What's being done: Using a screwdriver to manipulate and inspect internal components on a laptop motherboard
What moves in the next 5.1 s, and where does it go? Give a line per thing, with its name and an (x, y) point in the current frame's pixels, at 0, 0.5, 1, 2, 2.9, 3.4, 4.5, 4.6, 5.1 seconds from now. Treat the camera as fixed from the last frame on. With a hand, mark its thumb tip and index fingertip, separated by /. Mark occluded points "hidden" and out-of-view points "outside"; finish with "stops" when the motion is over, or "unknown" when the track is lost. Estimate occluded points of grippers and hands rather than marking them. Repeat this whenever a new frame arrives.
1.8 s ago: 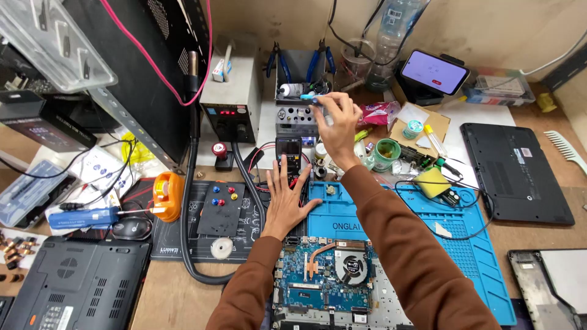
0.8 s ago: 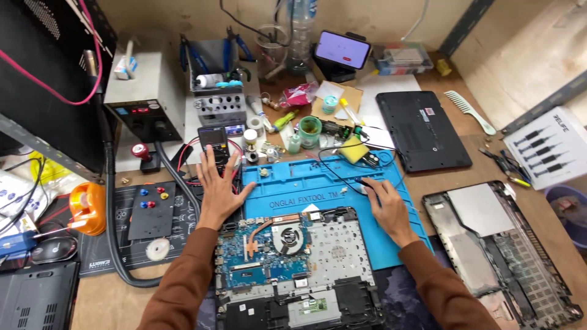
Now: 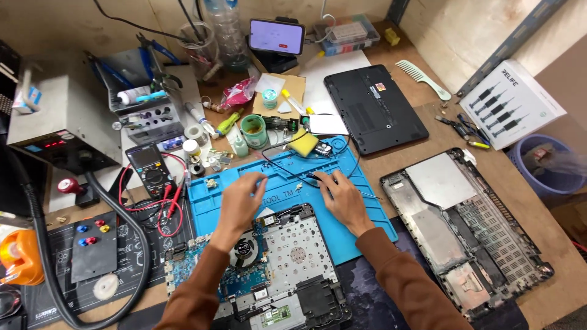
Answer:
black precision screwdriver with blue cap: (316, 179) (317, 178) (317, 178) (305, 236) (281, 264) (295, 260) (275, 270) (277, 268) (264, 242)
left hand: (266, 182)/(268, 180) (285, 166)/(286, 169) (274, 167)/(274, 167) (215, 265)/(220, 264) (215, 278)/(219, 279) (227, 275)/(231, 275) (250, 278)/(249, 252) stops
right hand: (321, 182)/(316, 178) (321, 181)/(316, 176) (320, 181)/(316, 176) (311, 241)/(320, 229) (290, 265)/(294, 256) (304, 261)/(315, 252) (285, 272)/(297, 260) (286, 270)/(298, 259) (272, 245)/(281, 233)

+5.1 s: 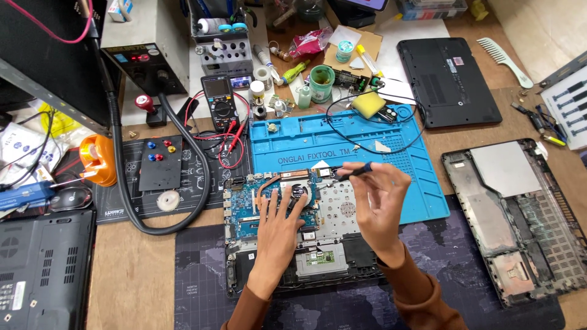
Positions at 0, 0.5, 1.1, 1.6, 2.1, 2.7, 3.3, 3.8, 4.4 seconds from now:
black precision screwdriver with blue cap: (348, 175) (349, 179) (372, 175) (400, 173) (406, 171) (364, 153) (352, 149) stops
left hand: (300, 220)/(305, 195) (290, 224)/(306, 196) (295, 227)/(309, 199) (310, 211)/(312, 192) (312, 203)/(313, 192) (319, 195)/(328, 174) stops
right hand: (353, 181)/(371, 168) (354, 183)/(370, 171) (380, 178)/(400, 167) (419, 170)/(455, 157) (432, 168)/(462, 154) (370, 151)/(388, 134) (355, 150)/(365, 133) (350, 142)/(361, 127) (355, 140)/(362, 127)

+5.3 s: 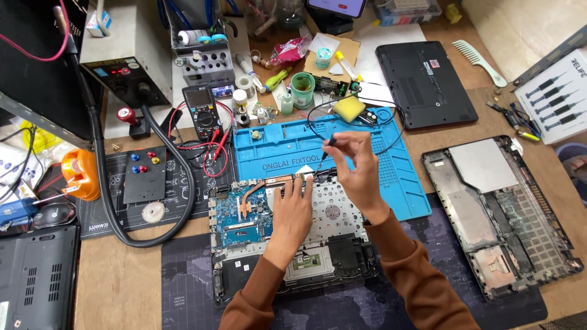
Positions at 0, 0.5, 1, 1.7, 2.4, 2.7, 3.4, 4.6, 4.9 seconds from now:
black precision screwdriver with blue cap: (327, 152) (322, 150) (374, 139) (373, 148) stops
left hand: (307, 203)/(310, 180) (309, 202)/(310, 180) (311, 204)/(309, 180) (332, 133)/(332, 128) (333, 122)/(335, 122) (318, 131)/(318, 132) (267, 182)/(271, 186) (298, 181)/(299, 187) (298, 182)/(299, 187)
right hand: (327, 148)/(336, 135) (316, 156)/(327, 133) (379, 146)/(374, 135) (381, 154)/(374, 146) stops

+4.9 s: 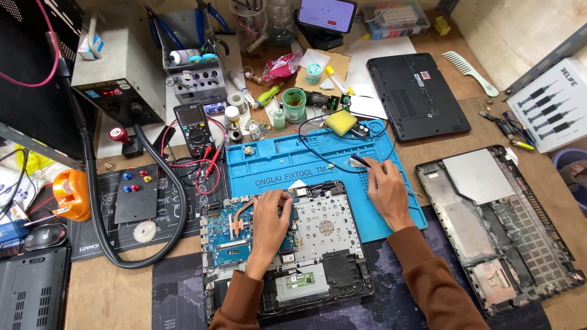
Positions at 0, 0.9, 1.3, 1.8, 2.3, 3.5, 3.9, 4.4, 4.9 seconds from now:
black precision screwdriver with blue cap: (364, 163) (316, 216) (319, 220) (327, 219) (331, 223) (290, 247) (305, 244) (302, 244) (299, 241)
left hand: (290, 198)/(291, 203) (260, 226)/(264, 228) (255, 234)/(260, 238) (257, 233)/(263, 240) (267, 237)/(270, 242) (279, 236)/(273, 212) (277, 240)/(272, 212) (274, 242)/(272, 211) (276, 241)/(259, 206)
right hand: (371, 168)/(366, 161) (318, 219)/(325, 205) (328, 220)/(334, 209) (336, 218)/(347, 213) (330, 224)/(341, 217) (294, 254)/(296, 244) (303, 249)/(320, 239) (308, 248)/(311, 241) (298, 250)/(303, 241)

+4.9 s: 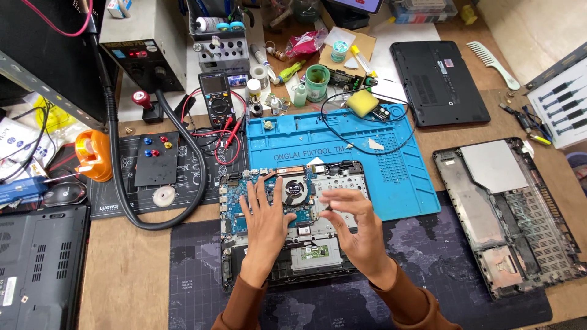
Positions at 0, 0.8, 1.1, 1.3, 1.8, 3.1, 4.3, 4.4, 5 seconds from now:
black precision screwdriver with blue cap: (327, 206) (366, 157) (374, 145) (367, 148) (368, 147) (353, 162) (327, 178) (326, 177) (312, 175)
left hand: (292, 214)/(279, 178) (290, 190)/(287, 196) (329, 176)/(316, 183) (338, 157)/(327, 160) (343, 122)/(344, 116) (281, 174)/(284, 175) (242, 191)/(250, 193) (242, 191)/(250, 193) (232, 193)/(239, 196)
right hand: (325, 216)/(332, 206) (371, 164)/(363, 151) (375, 151)/(373, 141) (371, 156)/(370, 147) (371, 154)/(371, 146) (368, 164)/(361, 158) (337, 179)/(345, 169) (335, 179)/(342, 169) (324, 174)/(333, 168)

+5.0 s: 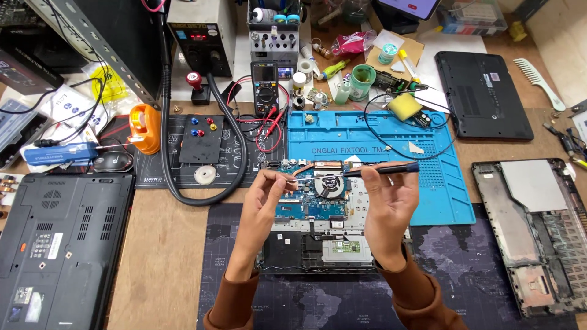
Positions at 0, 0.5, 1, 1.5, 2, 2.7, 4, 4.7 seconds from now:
black precision screwdriver with blue cap: (362, 171) (293, 139) (259, 142) (253, 143) (254, 138) stops
left hand: (283, 180)/(288, 184) (254, 176)/(246, 167) (241, 185)/(261, 176) (238, 187)/(260, 176) (240, 187)/(259, 177) (243, 190)/(259, 172) stops
right hand: (375, 172)/(385, 167) (293, 143)/(310, 117) (263, 149)/(261, 128) (257, 147)/(251, 127) (256, 138)/(253, 120) (249, 139)/(250, 125) (247, 140)/(245, 127) (249, 141)/(251, 128)

